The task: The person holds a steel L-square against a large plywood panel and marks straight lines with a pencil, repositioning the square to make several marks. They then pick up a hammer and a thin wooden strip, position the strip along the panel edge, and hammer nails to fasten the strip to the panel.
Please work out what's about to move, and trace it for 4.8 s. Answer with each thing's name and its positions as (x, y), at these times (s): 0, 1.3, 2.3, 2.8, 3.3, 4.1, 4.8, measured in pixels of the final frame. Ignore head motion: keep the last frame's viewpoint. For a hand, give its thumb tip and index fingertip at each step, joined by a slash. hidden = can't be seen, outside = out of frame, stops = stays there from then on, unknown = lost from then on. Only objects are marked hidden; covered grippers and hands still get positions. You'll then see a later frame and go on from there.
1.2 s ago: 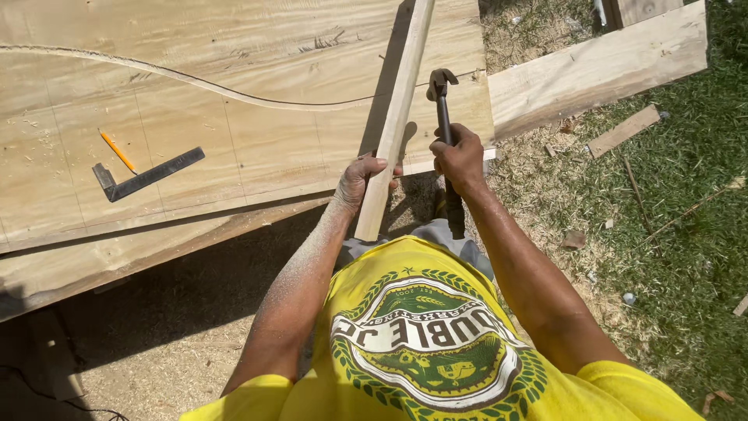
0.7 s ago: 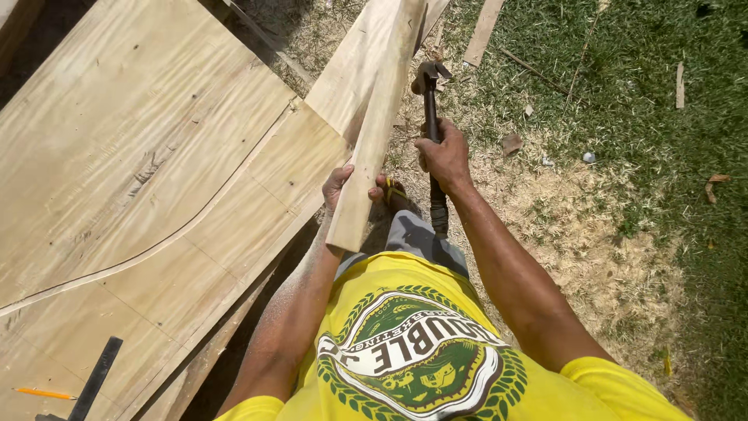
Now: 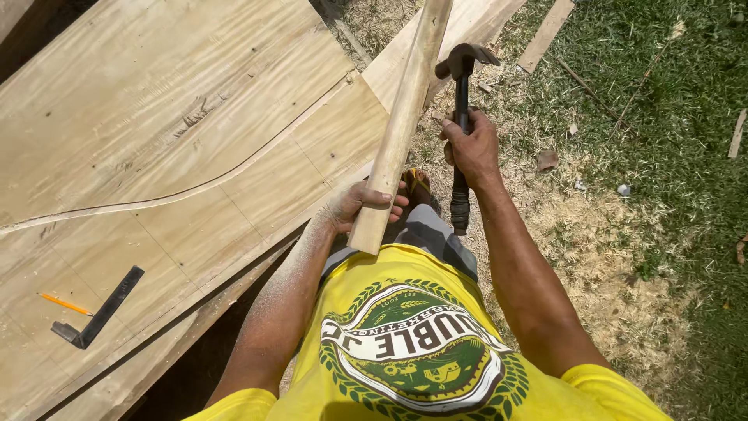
claw hammer with black handle: (462, 129) outside outside outside outside outside outside
thin wooden strip: (403, 117) outside outside outside outside outside outside
left hand: (386, 198)/(399, 186) outside outside outside outside outside outside
right hand: (446, 124)/(448, 120) outside outside outside outside outside outside

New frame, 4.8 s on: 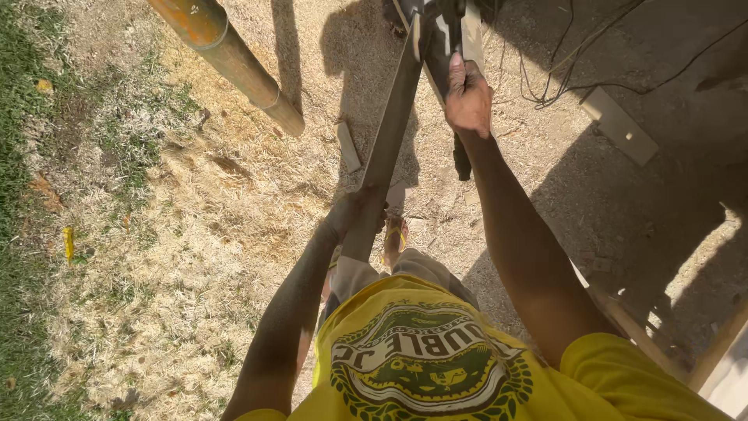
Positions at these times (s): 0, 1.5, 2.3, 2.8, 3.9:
claw hammer with black handle: (457, 84) outside outside outside outside
thin wooden strip: (389, 134) outside outside outside outside
left hand: (375, 192)/(384, 202) outside outside outside outside
right hand: (453, 52)/(452, 74) outside outside outside outside

